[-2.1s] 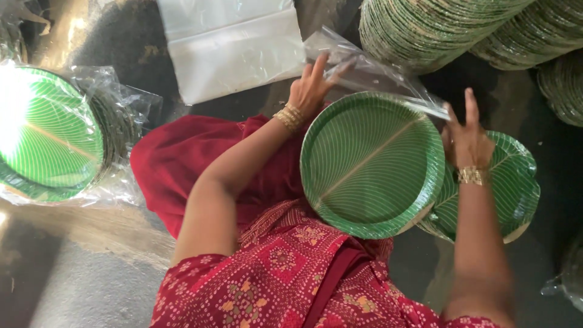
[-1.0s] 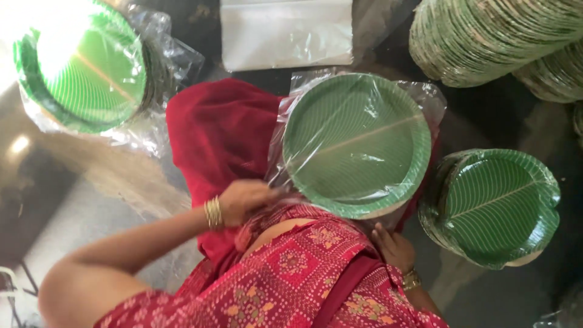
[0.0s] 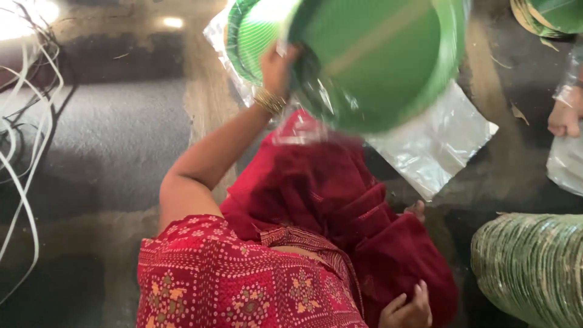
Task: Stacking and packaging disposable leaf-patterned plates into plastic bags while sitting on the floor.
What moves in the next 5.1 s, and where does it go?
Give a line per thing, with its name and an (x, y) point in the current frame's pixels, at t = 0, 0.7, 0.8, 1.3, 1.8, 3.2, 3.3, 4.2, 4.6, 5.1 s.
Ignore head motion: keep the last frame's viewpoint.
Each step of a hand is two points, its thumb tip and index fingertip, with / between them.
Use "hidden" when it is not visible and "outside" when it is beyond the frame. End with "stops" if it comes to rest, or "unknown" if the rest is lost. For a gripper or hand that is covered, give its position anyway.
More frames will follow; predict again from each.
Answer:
stack of green leaf-patterned plates: (375, 50) (273, 29) (268, 29) (261, 25) (262, 16) (303, 40) stops
clear plastic bag: (372, 56) (274, 34) (272, 33) (261, 28) (263, 19) (301, 42) stops
stack of green leaf-patterned plates: hidden hidden hidden hidden outside (496, 311) (492, 309) (492, 318) (489, 324) outside
left hand: (298, 53)/(297, 51) (226, 42)/(211, 34) (228, 44)/(204, 32) (293, 54)/(300, 21) (286, 60)/(294, 38) (432, 323)/(479, 317) (428, 318)/(477, 314) (417, 316)/(460, 313) (425, 327)/(451, 315) outside/(471, 321)
right hand: (405, 294)/(412, 284) (390, 287)/(398, 277) (389, 288)/(398, 277) (403, 302)/(416, 288) outside (426, 305)/(436, 287) (425, 303)/(435, 286) (442, 323)/(442, 302) outside/(444, 303) (435, 314)/(465, 313)

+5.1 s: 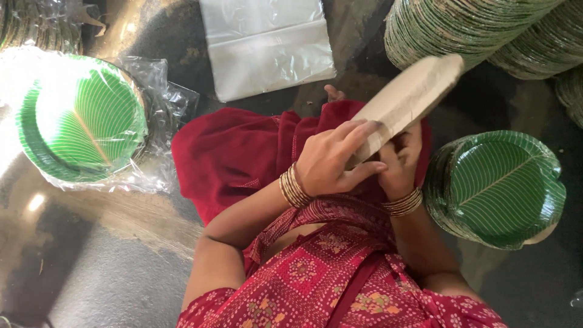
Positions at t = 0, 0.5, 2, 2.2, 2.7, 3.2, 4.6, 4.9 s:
stack of green leaf-patterned plates: (405, 105) (403, 98) (373, 142) (377, 144) (380, 146) (390, 150) (400, 165) (403, 166)
green leaf-patterned plate: (506, 190) (506, 190) (511, 180) (511, 183) (541, 161) (396, 145) (408, 162) (411, 163)
left hand: (379, 163)/(376, 118) (261, 93)/(245, 69) (317, 137)/(318, 114) (319, 139)/(318, 108) (325, 137)/(328, 119) (332, 132)/(337, 119) (349, 125)/(344, 125) (351, 129)/(345, 131)
right hand: (384, 136)/(396, 108) (378, 173)/(376, 170) (454, 195)/(457, 185) (459, 196)/(455, 190) (484, 195)/(490, 188) (362, 211)/(352, 195) (360, 144)/(363, 116) (372, 131)/(390, 108)

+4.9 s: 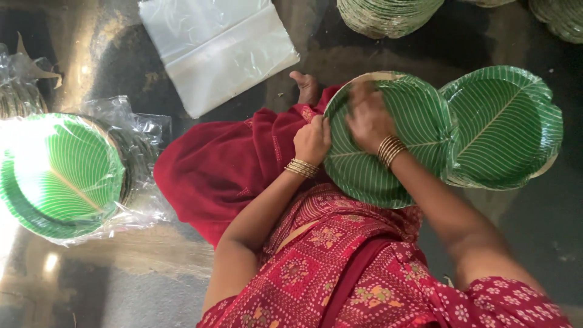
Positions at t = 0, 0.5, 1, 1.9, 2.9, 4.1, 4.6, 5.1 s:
stack of green leaf-patterned plates: (389, 141) (394, 139) (393, 146) (399, 147) (394, 151) (368, 144) stops
green leaf-patterned plate: (391, 139) (396, 137) (394, 145) (399, 145) (394, 150) (367, 143) stops
left hand: (327, 120)/(322, 123) (336, 130)/(326, 126) (337, 128)/(328, 118) (336, 139)/(328, 137) (336, 134)/(330, 120) (311, 147)/(304, 139) stops
right hand: (349, 115)/(360, 86) (355, 122)/(355, 97) (348, 133)/(341, 105) (353, 128)/(352, 101) (350, 123)/(351, 93) outside outside outside

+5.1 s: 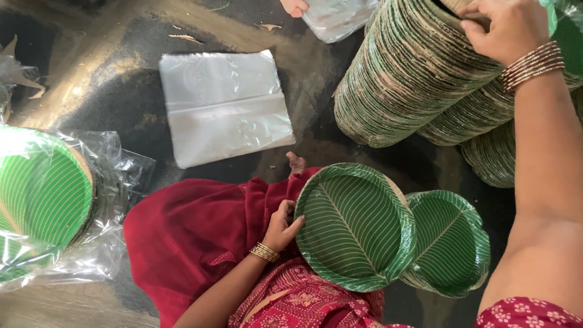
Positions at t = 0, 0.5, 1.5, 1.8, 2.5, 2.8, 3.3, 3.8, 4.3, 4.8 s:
stack of green leaf-patterned plates: (355, 229) (356, 229) (346, 213) (351, 204) (357, 206) (349, 205) (348, 200) (342, 200) (349, 207) hidden
green leaf-patterned plate: (355, 228) (356, 228) (346, 213) hidden hidden hidden hidden hidden hidden hidden
stack of green leaf-patterned plates: (492, 7) (495, 12) (447, 104) (357, 206) (362, 208) (353, 205) (352, 201) (346, 202) (351, 208) (356, 226)
clear plastic bag: hidden hidden hidden hidden hidden hidden (219, 98) (213, 98) (247, 91) (317, 165)
left hand: (303, 218)/(298, 208) (303, 218)/(298, 209) (294, 206)/(296, 191) (291, 196)/(298, 183) (313, 207)/(302, 198) (271, 129)/(268, 132) (261, 109)/(260, 105) (257, 106)/(255, 104) (275, 89)/(277, 92) (339, 187)/(336, 185)
right hand: (467, 24)/(470, 14) (465, 40)/(475, 13) (416, 177)/(413, 161) (346, 264)/(325, 252) (333, 260)/(317, 243) (324, 262)/(307, 245) (318, 254)/(302, 237) (311, 257)/(297, 236) (336, 250)/(300, 242) (351, 208)/(345, 193)

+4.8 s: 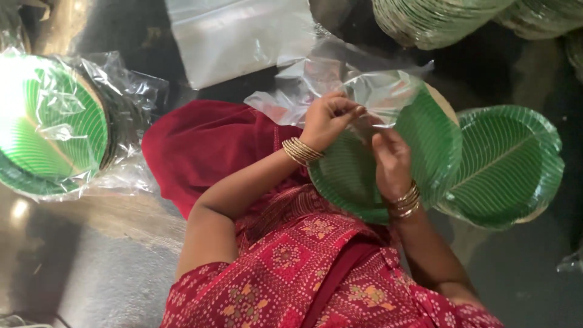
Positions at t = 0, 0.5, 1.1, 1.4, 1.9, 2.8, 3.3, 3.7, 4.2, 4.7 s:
clear plastic bag: (337, 87) (338, 109) (355, 101) (346, 119) (378, 132) (383, 87) (381, 93) (379, 105) (372, 112) (375, 106)
clear plastic bag: hidden hidden (297, 95) (207, 81) (203, 69) (224, 94) (234, 92) stops
left hand: (363, 113)/(361, 110) (371, 152)/(373, 131) (267, 45)/(274, 41) (113, 39)/(104, 28) (122, 43)/(122, 45) (239, 100)/(238, 96) (364, 126)/(360, 98) (394, 154)/(410, 122) (396, 146)/(410, 128) (383, 162)/(395, 149)
right hand: (375, 136)/(369, 119) (390, 138)/(385, 137) (432, 138)/(427, 139) (431, 139)/(430, 136) (505, 146)/(494, 150) (453, 143)/(475, 136) (433, 136)/(468, 125) (445, 145)/(469, 139) (428, 174)/(396, 177) (418, 162)/(413, 148)

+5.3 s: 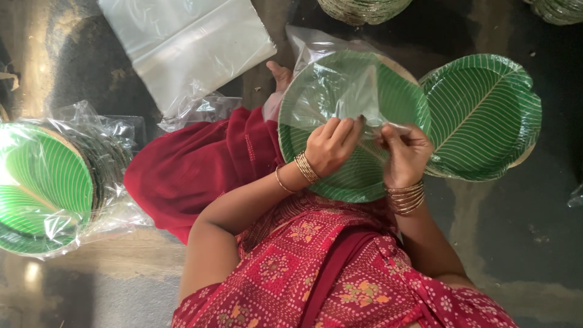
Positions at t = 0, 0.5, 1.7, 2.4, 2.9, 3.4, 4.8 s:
clear plastic bag: (335, 84) (344, 82) (301, 105) (281, 105) (282, 101) (300, 89) (324, 76)
left hand: (350, 136)/(358, 118) (278, 95)/(279, 83) (320, 163)/(311, 138) (337, 133)/(329, 129) (337, 136)/(339, 125) (329, 87)/(327, 69) (268, 115)/(277, 106)
right hand: (388, 128)/(389, 127) (405, 111)/(404, 108) (356, 130)/(369, 133) (338, 146)/(362, 125) (350, 127)/(343, 122) (361, 114)/(354, 103) (408, 98)/(422, 65)

